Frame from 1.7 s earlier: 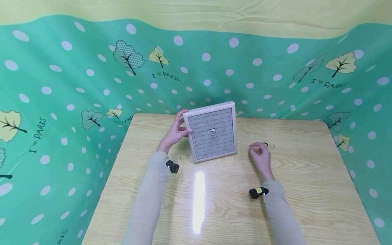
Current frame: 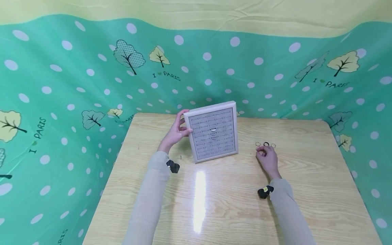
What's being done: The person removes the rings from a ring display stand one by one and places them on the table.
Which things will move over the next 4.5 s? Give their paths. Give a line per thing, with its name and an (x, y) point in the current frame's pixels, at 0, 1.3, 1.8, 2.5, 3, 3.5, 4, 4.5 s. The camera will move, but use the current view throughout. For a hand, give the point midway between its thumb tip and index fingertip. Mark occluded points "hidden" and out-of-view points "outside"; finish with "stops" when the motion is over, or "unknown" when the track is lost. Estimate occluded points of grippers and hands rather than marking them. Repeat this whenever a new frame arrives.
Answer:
right hand: (257, 153) (233, 140) (221, 134) (213, 131) (211, 132) (213, 134) (213, 134) (215, 136)

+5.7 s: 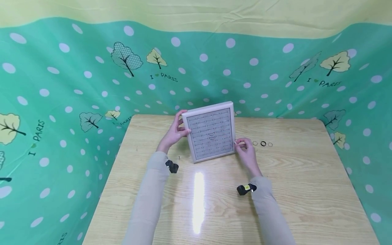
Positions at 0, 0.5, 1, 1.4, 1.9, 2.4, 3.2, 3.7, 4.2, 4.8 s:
wide silver ring: (236, 142) (247, 145) (257, 150) (261, 151) stops
right hand: (235, 144) (246, 146) (257, 152) (262, 153) (263, 153) (264, 153) (256, 153) (242, 153) (229, 147) (213, 138)

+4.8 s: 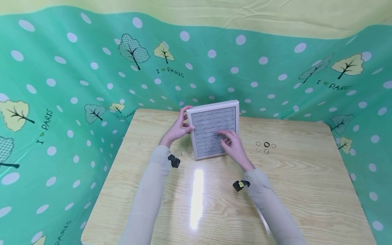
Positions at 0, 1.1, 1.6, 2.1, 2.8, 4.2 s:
slim silver ring: (216, 133) (215, 134) (218, 137) (226, 143) (238, 148) (264, 152)
right hand: (217, 137) (214, 136) (216, 139) (224, 143) (237, 147) (265, 154)

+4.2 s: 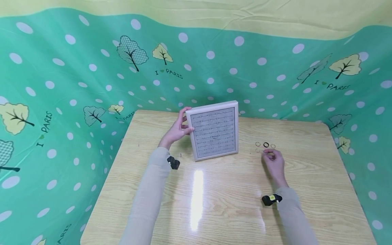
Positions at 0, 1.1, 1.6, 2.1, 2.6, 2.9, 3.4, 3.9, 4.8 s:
slim silver ring: (263, 152) (272, 153) stops
right hand: (264, 154) (273, 154) (273, 155) (274, 155) (274, 154) (271, 153) (260, 149) (250, 145) (229, 144)

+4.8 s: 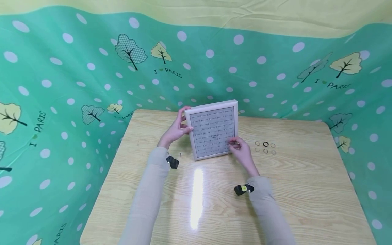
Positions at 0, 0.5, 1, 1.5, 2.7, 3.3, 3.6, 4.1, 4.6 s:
thin silver ring: (214, 137) (214, 137) (214, 138) (213, 139) (233, 150) (247, 157) (255, 156) (257, 156) (258, 157)
right hand: (228, 144) (217, 140) (212, 139) (212, 139) (232, 151) (247, 157) (254, 158) (258, 158) (258, 159)

